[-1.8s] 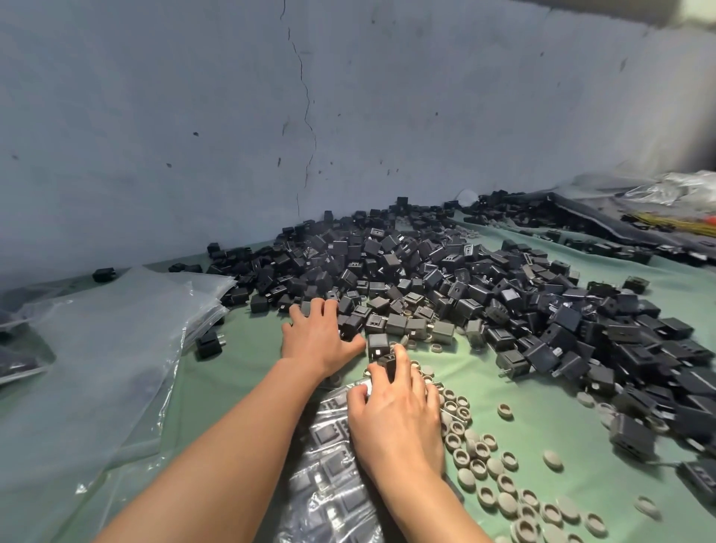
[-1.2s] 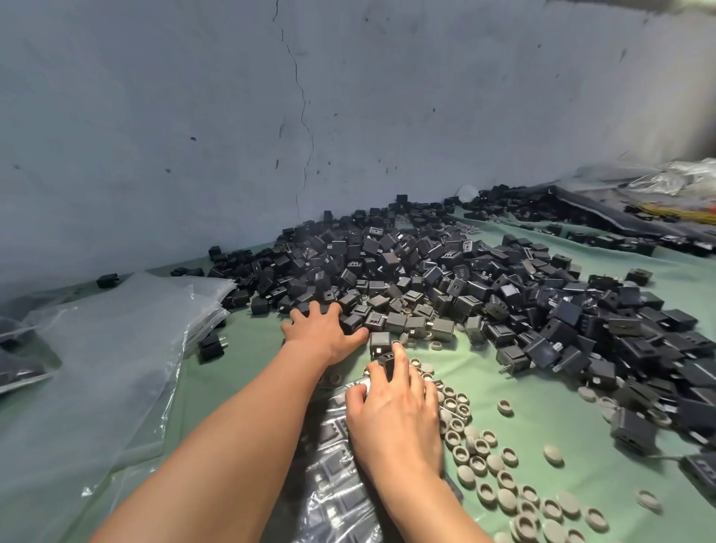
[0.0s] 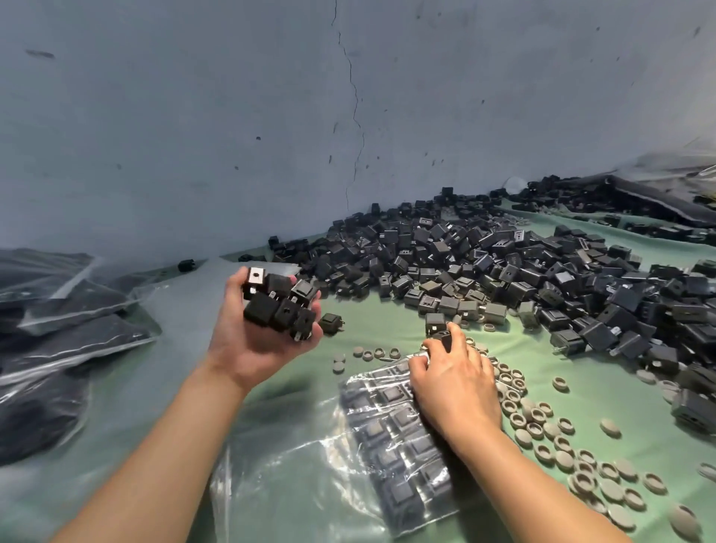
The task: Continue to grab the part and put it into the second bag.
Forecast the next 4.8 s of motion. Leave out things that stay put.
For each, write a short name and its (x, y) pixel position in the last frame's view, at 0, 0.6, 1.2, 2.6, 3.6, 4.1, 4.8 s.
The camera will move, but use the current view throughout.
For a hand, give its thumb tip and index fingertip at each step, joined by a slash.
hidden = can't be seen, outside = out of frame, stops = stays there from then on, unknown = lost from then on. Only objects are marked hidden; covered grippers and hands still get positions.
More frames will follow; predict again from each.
clear zip bag of black parts: (358, 453) (358, 453) (358, 453) (384, 443) (387, 441) (368, 473) (369, 475)
handful of black plastic parts: (281, 305) (154, 420) (160, 420) (144, 468) (232, 501) (281, 519) (286, 514)
left hand: (260, 266)/(299, 284) (110, 392)/(180, 385) (130, 392)/(180, 387) (97, 445)/(168, 419) unknown
right hand: (419, 353)/(427, 339) (412, 358)/(425, 346) (415, 355)/(424, 347) outside/(238, 487) (198, 497)/(220, 514) (318, 389)/(312, 398) (365, 371)/(360, 358)

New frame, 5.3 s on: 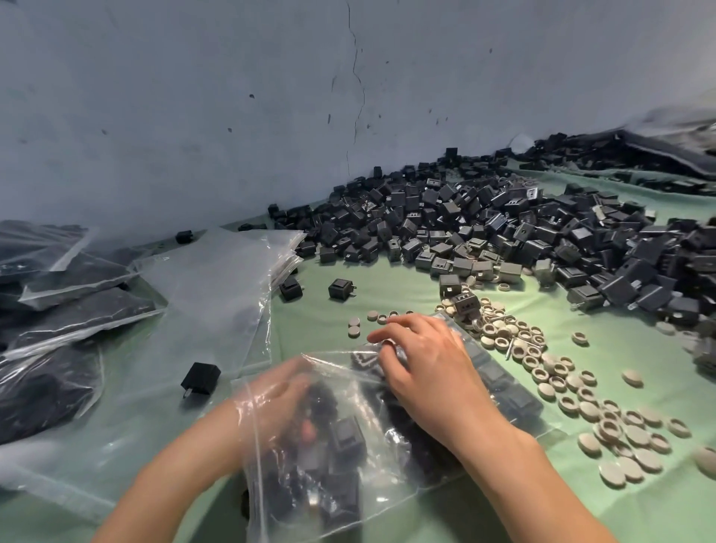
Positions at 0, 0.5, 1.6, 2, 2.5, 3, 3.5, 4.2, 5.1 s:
handful of black plastic parts: (328, 450) (335, 452) (337, 451) (343, 454) (341, 451) (339, 447) (345, 450) (346, 452) (346, 441)
left hand: (314, 378)/(328, 384) (351, 403)/(364, 379) (332, 376)/(342, 374) (347, 402)/(357, 373) unknown
right hand: (381, 341)/(367, 334) (370, 346)/(360, 343) (363, 353)/(352, 344) (358, 366)/(349, 340) (355, 364)/(348, 339) (355, 365)/(348, 339) (369, 366)/(361, 372) (365, 363)/(350, 359) (368, 363)/(352, 356)

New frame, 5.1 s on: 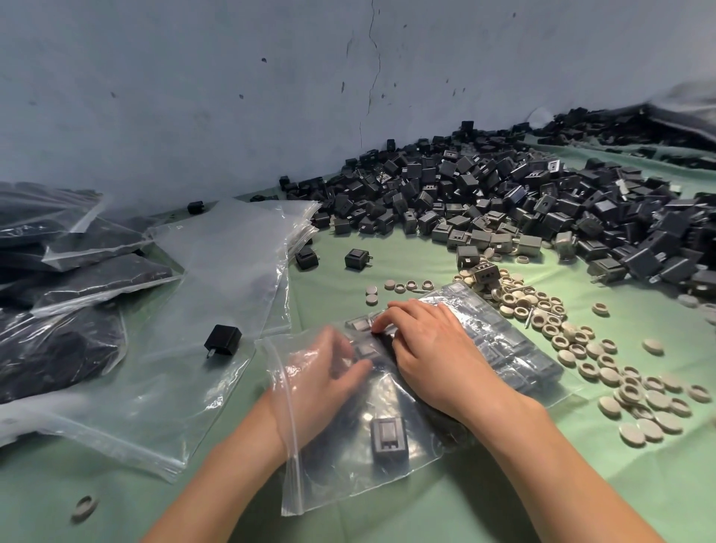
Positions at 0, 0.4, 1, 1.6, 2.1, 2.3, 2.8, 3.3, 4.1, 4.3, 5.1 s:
handful of black plastic parts: (367, 401) (366, 399) (369, 400) (370, 397) (369, 397) (372, 392) (373, 390) stops
left hand: (371, 359)/(351, 358) (372, 368)/(363, 353) (381, 379)/(378, 373) (374, 354)/(366, 358) (376, 409)/(386, 385) (372, 398)/(367, 363) (378, 389)/(358, 374) (385, 435)/(394, 396) (408, 415)/(370, 418) (348, 421)/(344, 384) (339, 418)/(363, 381)
right hand: (390, 327)/(372, 321) (397, 329)/(372, 321) (394, 327)/(371, 323) (377, 330)/(370, 324) (368, 337)/(369, 324) (377, 331)/(371, 324) stops

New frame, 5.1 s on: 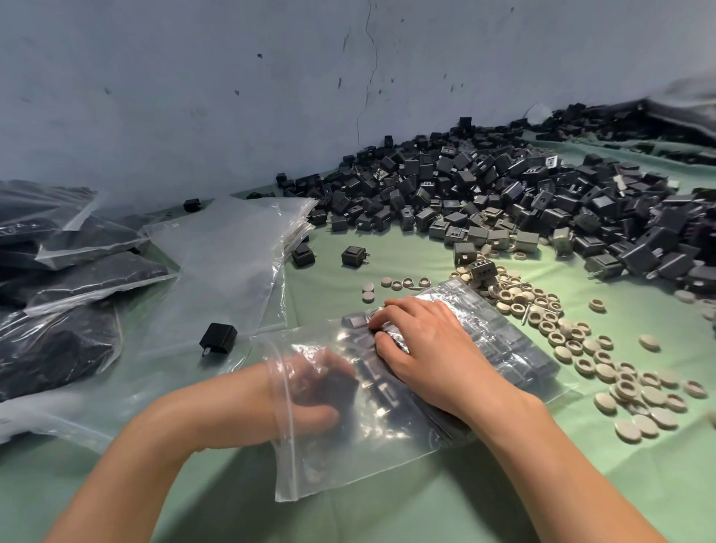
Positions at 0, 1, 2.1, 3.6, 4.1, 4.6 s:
handful of black plastic parts: hidden hidden hidden (442, 230) (512, 218) (534, 269)
black cube part with pins: (354, 256) (354, 256) (354, 256) (354, 256) (354, 256) (330, 291)
left hand: (335, 415)/(359, 378) (361, 452)/(382, 425) (481, 272)/(456, 227) (452, 191)/(457, 213) (521, 176)/(541, 195) (383, 229)/(370, 215)
right hand: (375, 326)/(368, 320) (377, 327)/(370, 321) (525, 260)/(516, 245) (552, 263)/(553, 245) (549, 228)/(512, 216) (554, 232)/(537, 224)

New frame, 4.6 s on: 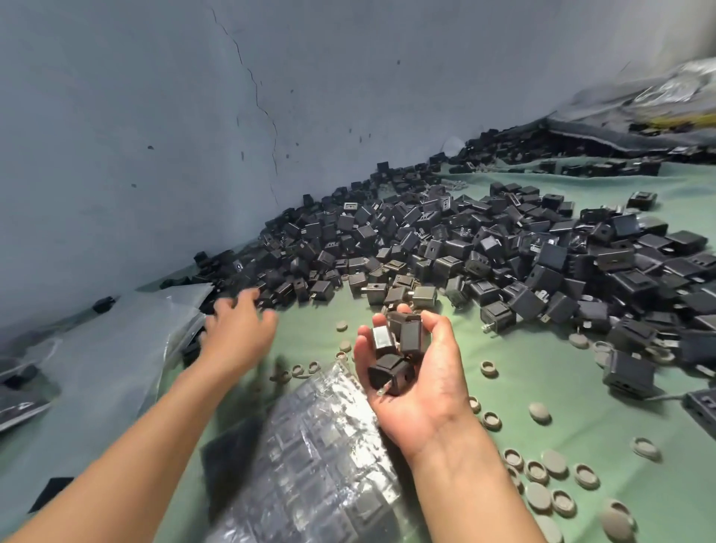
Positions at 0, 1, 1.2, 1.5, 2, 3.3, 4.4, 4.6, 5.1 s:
clear zip bag of black parts: (302, 465) (302, 465) (305, 504) (290, 517) (283, 509) outside outside outside outside
handful of black plastic parts: (397, 349) (271, 447) (267, 453) (262, 457) (260, 462) outside (248, 509) (253, 506) (257, 503)
black cube part with pins: (202, 400) outside outside outside (129, 508) hidden hidden hidden hidden
left hand: (265, 313)/(256, 297) outside outside outside outside/(160, 501) outside/(58, 538) outside outside/(126, 541) outside
right hand: (410, 304)/(392, 297) (245, 388)/(246, 385) (243, 392)/(245, 389) (239, 396)/(239, 395) (245, 398)/(238, 403) outside (204, 436)/(190, 453) (209, 433)/(194, 451) (215, 432)/(199, 448)

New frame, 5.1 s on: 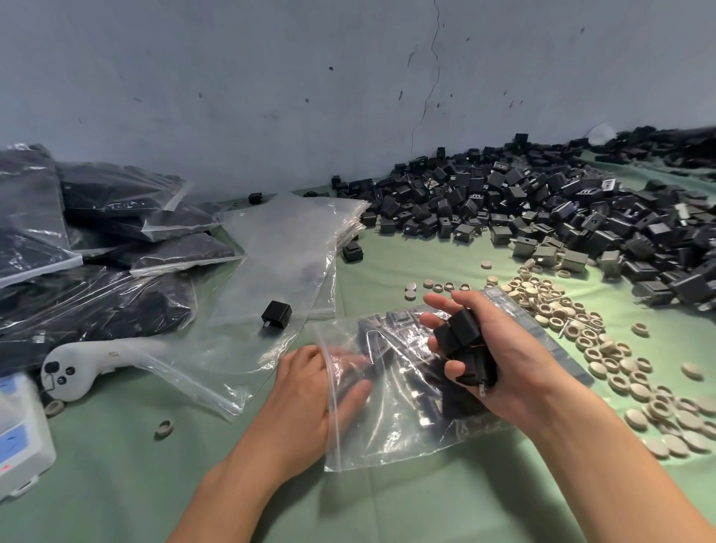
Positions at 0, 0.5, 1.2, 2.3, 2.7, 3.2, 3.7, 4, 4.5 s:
clear zip bag of black parts: (433, 383) (431, 382) (461, 374) (437, 380) (441, 375) (453, 372) (444, 381) stops
handful of black plastic parts: (467, 349) (465, 346) (378, 338) (448, 356) (457, 347) (460, 347) (476, 318) (428, 395) (459, 386)
black cube part with pins: hidden hidden (362, 342) (309, 389) (343, 398) (372, 382) hidden hidden hidden
black cube part with pins: hidden hidden hidden hidden hidden hidden hidden (381, 334) (285, 356)
left hand: (368, 382)/(372, 361) (350, 368)/(359, 349) (377, 359)/(368, 326) (320, 404)/(331, 379) (348, 418)/(344, 369) (395, 389)/(390, 373) (327, 348)/(335, 349) (357, 354)/(357, 323) (310, 361)/(284, 349)
right hand: (445, 293)/(420, 303) (449, 293)/(431, 309) (371, 315)/(355, 334) (440, 341)/(441, 342) (445, 331)/(439, 335) (445, 329)/(437, 336) (451, 311)/(446, 287) (381, 329)/(392, 288) (431, 312)/(414, 308)

